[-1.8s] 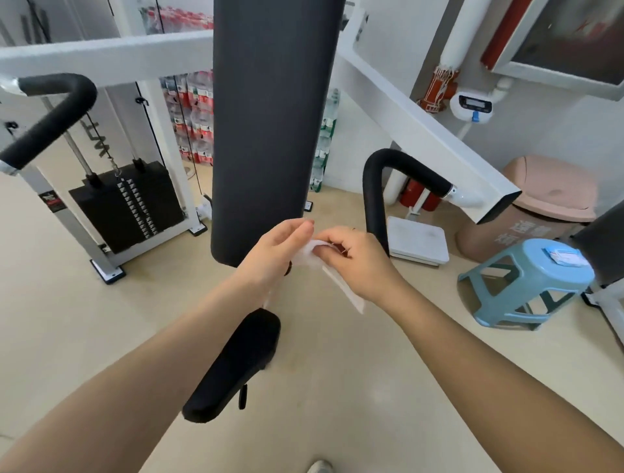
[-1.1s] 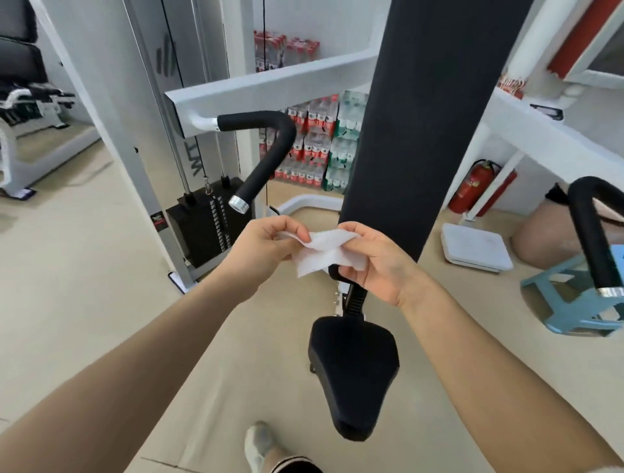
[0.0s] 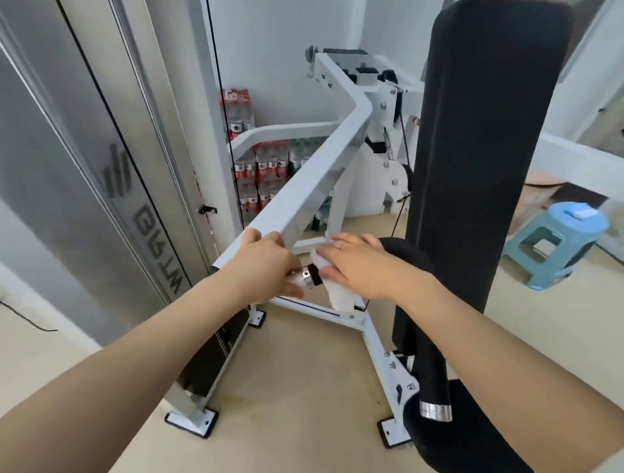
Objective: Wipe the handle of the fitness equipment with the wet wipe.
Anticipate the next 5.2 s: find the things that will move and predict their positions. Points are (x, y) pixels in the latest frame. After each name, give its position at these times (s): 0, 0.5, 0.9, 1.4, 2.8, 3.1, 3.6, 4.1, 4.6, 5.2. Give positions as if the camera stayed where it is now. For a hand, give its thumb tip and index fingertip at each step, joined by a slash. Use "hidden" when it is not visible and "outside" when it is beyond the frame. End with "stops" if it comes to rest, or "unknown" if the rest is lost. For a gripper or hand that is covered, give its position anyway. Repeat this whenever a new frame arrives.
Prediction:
white wet wipe: (336, 285) (345, 258) (388, 254) (392, 239) (428, 375) (428, 371) (408, 274) (377, 262) (345, 250) (347, 247)
left hand: (308, 291)/(303, 268) (309, 289)/(297, 271) (312, 289)/(311, 260) (357, 262)/(367, 228) (413, 327)/(416, 314) (411, 305)/(416, 316) (363, 271)/(374, 265) (320, 284)/(312, 261) (317, 279)/(300, 266) (331, 276)/(340, 245)
right hand: (316, 261)/(312, 243) (352, 278)/(355, 253) (378, 261)/(385, 243) (391, 234)/(381, 249) (425, 370)/(412, 368) (419, 370)/(412, 365) (410, 265)/(430, 243) (346, 276)/(322, 244) (370, 256)/(363, 244) (356, 263)/(360, 241)

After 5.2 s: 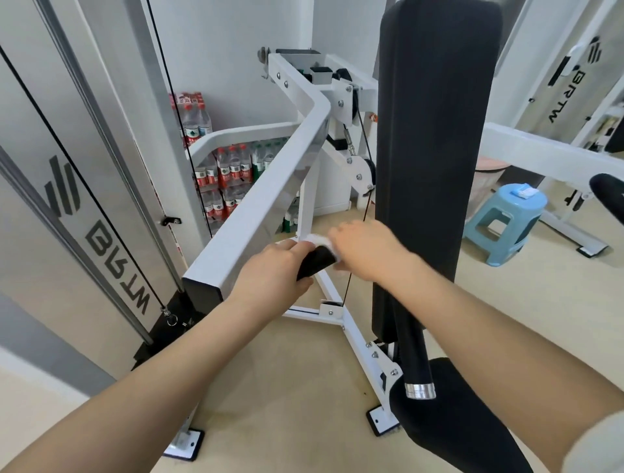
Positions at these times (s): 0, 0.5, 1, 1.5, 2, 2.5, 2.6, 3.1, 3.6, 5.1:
white wet wipe: (323, 243) (367, 241) (375, 237) (399, 249) (417, 279) (412, 307) (414, 353) (409, 333) (369, 228) (320, 257)
left hand: (311, 274)/(315, 242) (355, 260)/(358, 240) (388, 264)/(365, 241) (417, 300)/(387, 238) (421, 325)/(391, 243) (415, 342)/(392, 247) (407, 346)/(391, 250) (357, 277)/(382, 245) (306, 258)/(299, 248) (290, 279)/(280, 258)
right hand: (333, 258)/(334, 236) (363, 256)/(362, 222) (377, 228)/(361, 242) (394, 248)/(367, 263) (404, 280)/(379, 296) (401, 318)/(381, 333) (401, 357)/(384, 368) (394, 332)/(413, 327) (383, 246)/(381, 222) (357, 254)/(345, 240)

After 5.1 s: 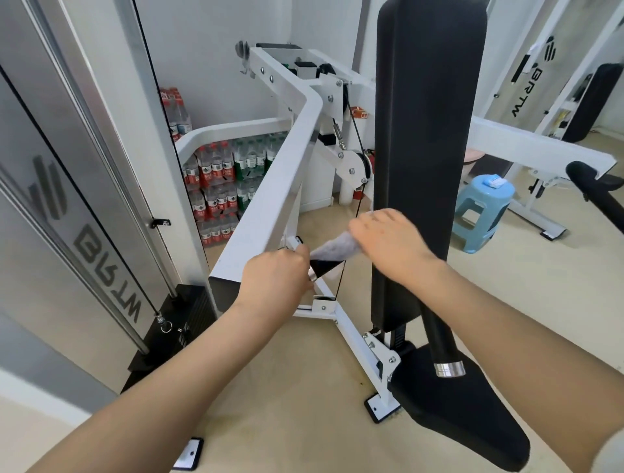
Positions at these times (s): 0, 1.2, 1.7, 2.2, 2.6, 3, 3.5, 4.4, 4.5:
white wet wipe: (337, 248) (441, 300) (452, 290) (414, 283) (419, 300) (444, 294) (421, 300) (385, 229) (400, 231)
left hand: (314, 271)/(301, 251) (407, 298)/(418, 263) (400, 289)/(416, 267) (400, 287)/(393, 260) (422, 308)/(415, 281) (427, 306)/(416, 278) (403, 297)/(394, 275) (327, 262)/(342, 242) (338, 266)/(354, 247)
right hand: (374, 243)/(361, 230) (429, 270)/(401, 279) (424, 336)/(416, 291) (414, 311)/(405, 311) (415, 295)/(401, 275) (423, 342)/(419, 290) (443, 355)/(408, 332) (393, 262)/(350, 229) (420, 270)/(378, 232)

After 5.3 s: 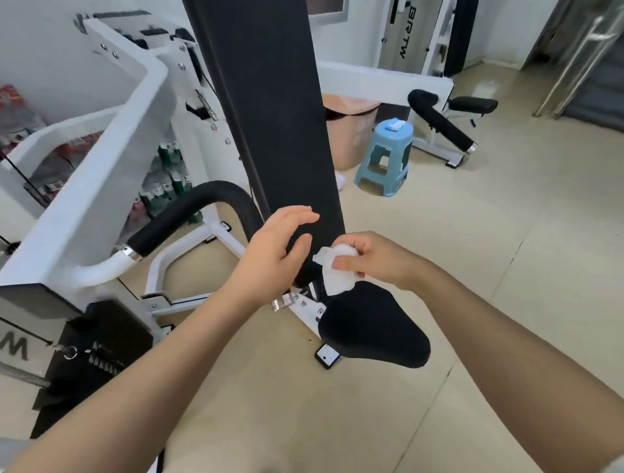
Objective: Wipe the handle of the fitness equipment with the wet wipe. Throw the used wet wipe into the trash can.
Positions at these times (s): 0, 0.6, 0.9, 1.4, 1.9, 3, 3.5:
white wet wipe: (337, 268) (583, 190) (575, 147) (550, 87) (491, 60) (379, 74) hidden
left hand: (307, 233)/(319, 213) (579, 191)/(578, 187) (571, 140)/(582, 134) (554, 82)/(550, 80) (491, 62)/(489, 59) (368, 86)/(363, 82) (355, 96)/(349, 98)
right hand: (330, 265)/(327, 265) (580, 189)/(589, 178) (585, 146)/(579, 140) (548, 88)/(551, 84) (491, 62)/(493, 57) (383, 74)/(379, 73) (365, 98)/(363, 100)

